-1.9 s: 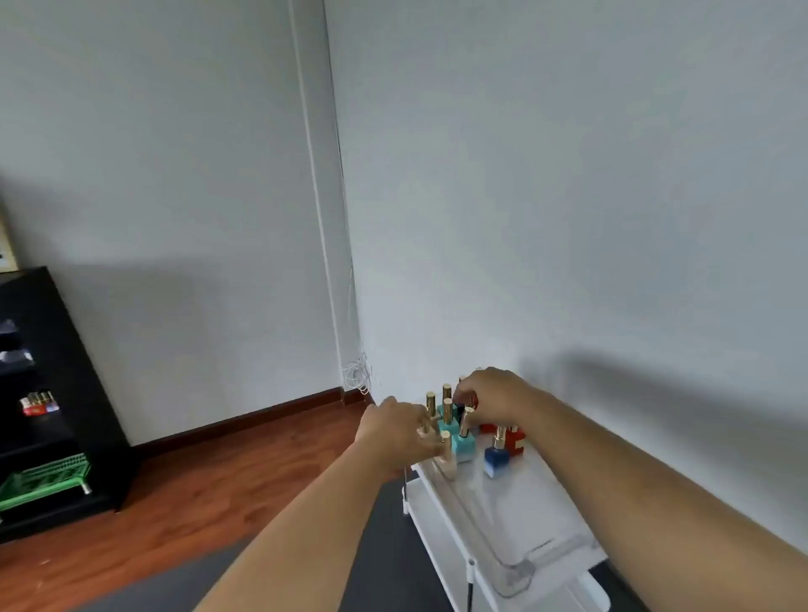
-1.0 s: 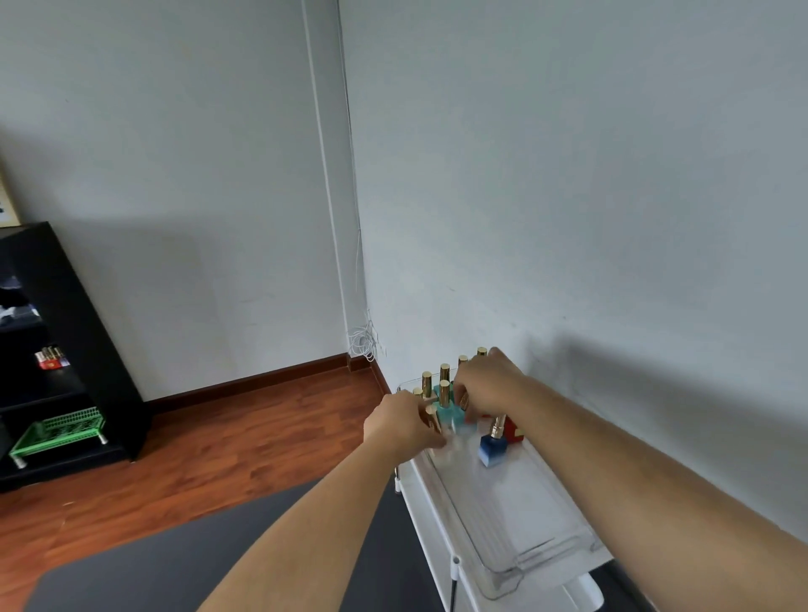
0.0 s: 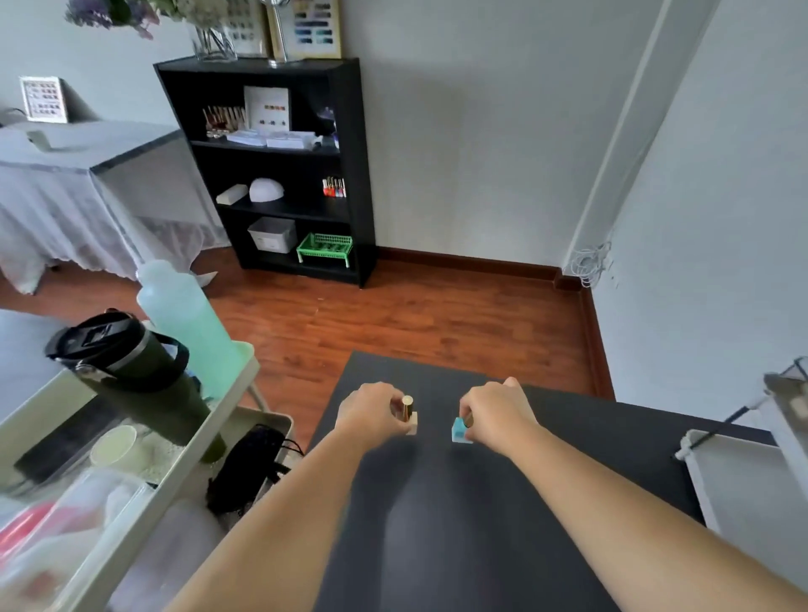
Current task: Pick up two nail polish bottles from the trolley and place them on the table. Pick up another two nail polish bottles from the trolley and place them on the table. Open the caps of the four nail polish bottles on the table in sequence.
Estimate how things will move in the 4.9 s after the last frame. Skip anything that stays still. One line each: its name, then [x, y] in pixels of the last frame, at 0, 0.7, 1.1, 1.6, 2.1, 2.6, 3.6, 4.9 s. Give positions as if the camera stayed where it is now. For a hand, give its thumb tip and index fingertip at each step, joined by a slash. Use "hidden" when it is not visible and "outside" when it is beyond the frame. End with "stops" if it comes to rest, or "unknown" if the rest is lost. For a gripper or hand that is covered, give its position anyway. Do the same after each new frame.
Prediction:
beige nail polish bottle: [409, 419] [404, 445] stops
navy blue nail polish bottle: outside outside outside outside outside outside [512, 496] [492, 503]
red nail polish bottle: outside outside outside outside outside outside [593, 505] hidden
left hand: [411, 420]/[404, 422] [406, 438]/[406, 396] [620, 351]/[619, 307] outside outside outside [514, 512]/[508, 505] [404, 462]/[406, 441]
right hand: [473, 423]/[464, 417] [456, 433]/[461, 398] [682, 344]/[686, 304] outside outside outside [581, 513]/[589, 484] [407, 432]/[393, 431]

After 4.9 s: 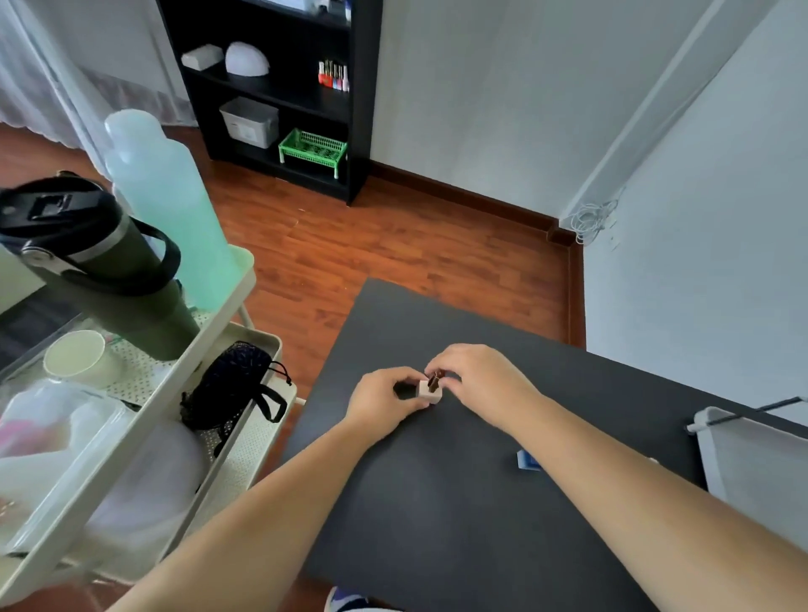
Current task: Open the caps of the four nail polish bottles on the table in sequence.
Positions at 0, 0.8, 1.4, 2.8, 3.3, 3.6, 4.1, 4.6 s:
left hand: [428, 406]/[433, 386] [419, 413]/[424, 400] stops
right hand: [443, 378]/[425, 375] [418, 387]/[427, 380] [424, 384]/[425, 380] [426, 383]/[427, 379] [429, 381]/[426, 381] [426, 392]/[425, 385] [416, 389]/[432, 377] [430, 387]/[427, 385]

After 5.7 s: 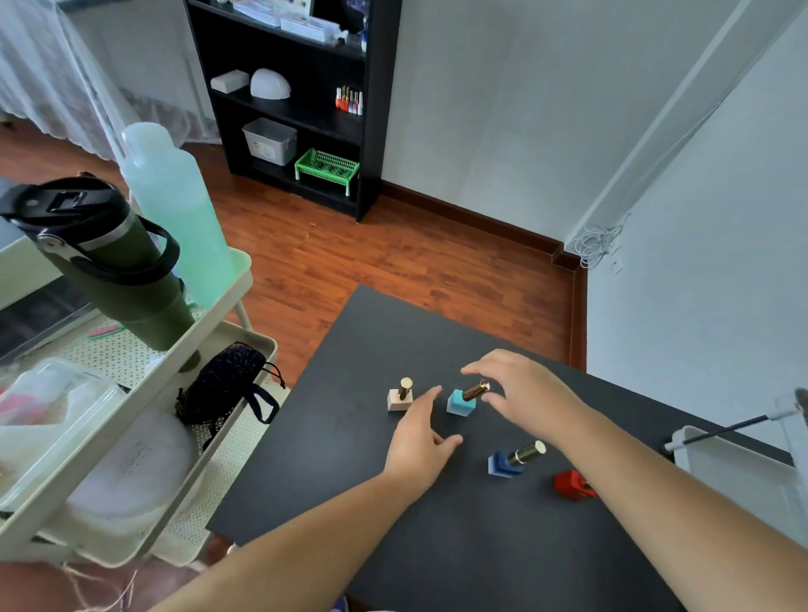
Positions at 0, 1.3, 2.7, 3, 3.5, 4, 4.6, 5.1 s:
left hand: [460, 436]/[440, 385] [458, 420]/[464, 401] [446, 436]/[441, 407] [497, 478]/[492, 440] [496, 474]/[501, 449] stops
right hand: [480, 392]/[459, 367] [463, 397]/[480, 394] [528, 408]/[514, 393] [541, 462]/[523, 428] [512, 459]/[519, 438] [515, 454]/[513, 446] [518, 454]/[519, 441] [506, 461]/[523, 442]

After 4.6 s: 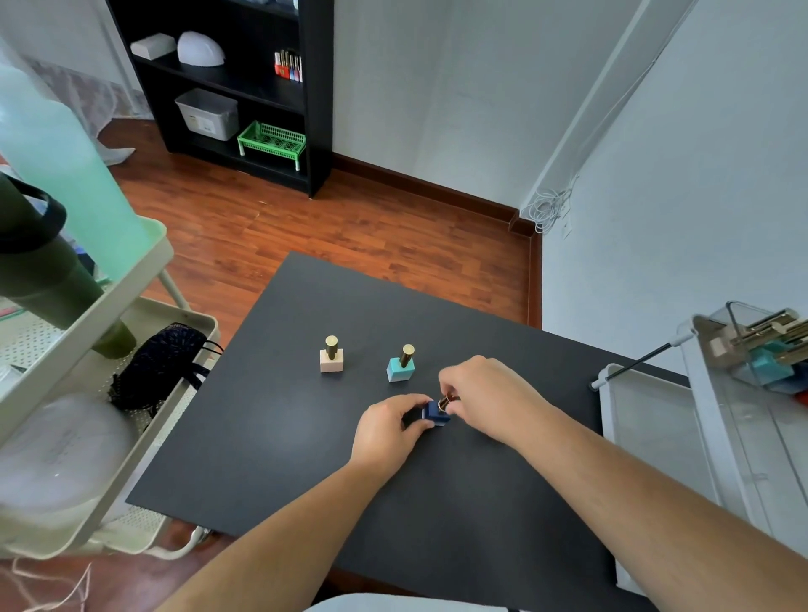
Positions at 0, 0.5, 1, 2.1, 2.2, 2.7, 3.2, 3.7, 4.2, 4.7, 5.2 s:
left hand: [426, 418]/[433, 397] [427, 419]/[432, 396] [426, 419]/[431, 395] [481, 476]/[484, 439] [502, 460]/[497, 414] [503, 441]/[508, 426] stops
right hand: [443, 399]/[446, 388] [431, 406]/[449, 388] [445, 397]/[435, 393] [549, 410]/[537, 387] [536, 424]/[522, 389] [521, 415]/[524, 407] [520, 424]/[518, 404] [513, 419]/[535, 416] [522, 423]/[517, 411] [522, 429]/[518, 416] [527, 426]/[524, 420]

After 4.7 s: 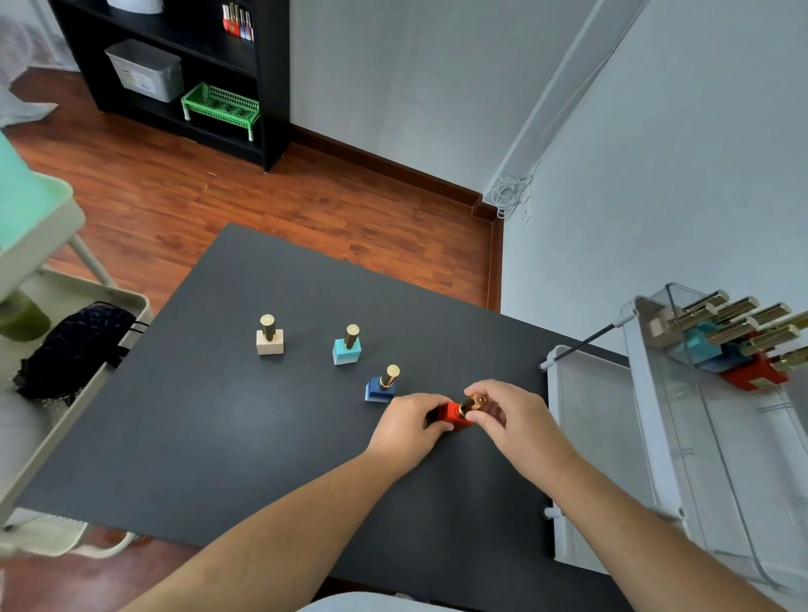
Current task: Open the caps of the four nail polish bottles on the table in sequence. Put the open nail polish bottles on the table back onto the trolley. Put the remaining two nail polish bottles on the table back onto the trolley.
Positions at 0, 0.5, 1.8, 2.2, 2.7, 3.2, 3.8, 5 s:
navy blue nail polish bottle: [381, 387] [381, 387] [420, 327] [627, 233] [765, 371] [735, 380] stops
red nail polish bottle: [456, 413] [459, 412] [497, 360] [739, 302] outside [780, 415] hidden hidden
left hand: [451, 422]/[460, 406] [452, 422]/[459, 407] [427, 344]/[425, 327] [632, 262]/[625, 236] [762, 389]/[745, 380] [729, 396]/[719, 389] [682, 286]/[675, 247] [285, 350]/[279, 345]
right hand: [469, 411]/[465, 398] [474, 407]/[472, 402] [484, 364]/[493, 350] [698, 307]/[709, 293] [795, 410]/[806, 391] [752, 412]/[756, 386] [797, 317]/outside [352, 350]/[359, 335]

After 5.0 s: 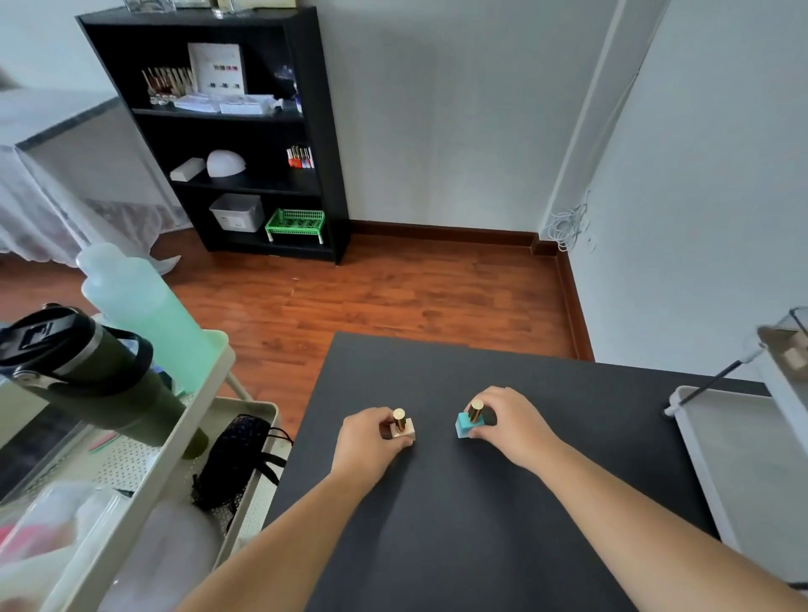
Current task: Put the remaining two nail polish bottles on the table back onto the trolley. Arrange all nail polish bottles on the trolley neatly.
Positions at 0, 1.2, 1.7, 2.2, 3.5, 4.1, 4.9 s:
beige nail polish bottle: [401, 428] outside outside outside outside stops
turquoise nail polish bottle: [470, 421] outside outside outside outside stops
left hand: [409, 441]/[404, 438] outside outside outside outside outside outside
right hand: [467, 431]/[470, 415] outside outside outside outside outside outside

